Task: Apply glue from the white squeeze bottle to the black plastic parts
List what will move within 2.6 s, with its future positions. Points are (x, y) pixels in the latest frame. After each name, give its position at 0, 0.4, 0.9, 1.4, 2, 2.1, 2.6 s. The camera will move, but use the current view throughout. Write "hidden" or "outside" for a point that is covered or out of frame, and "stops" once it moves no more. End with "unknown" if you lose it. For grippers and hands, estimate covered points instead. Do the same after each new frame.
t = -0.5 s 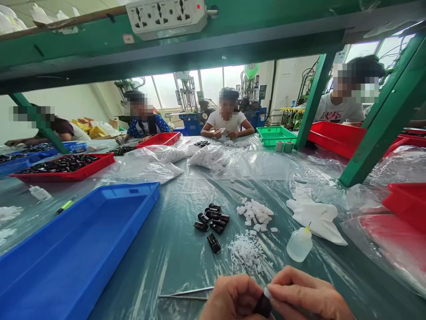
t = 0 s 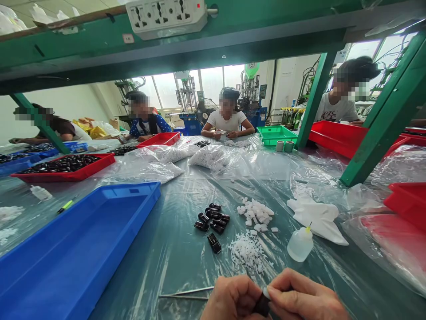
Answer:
black plastic part: (263, 306) (263, 307) (254, 281) (252, 280) (258, 284) (263, 292) (268, 305)
small white plastic insert: hidden hidden hidden hidden hidden (273, 284) (273, 300)

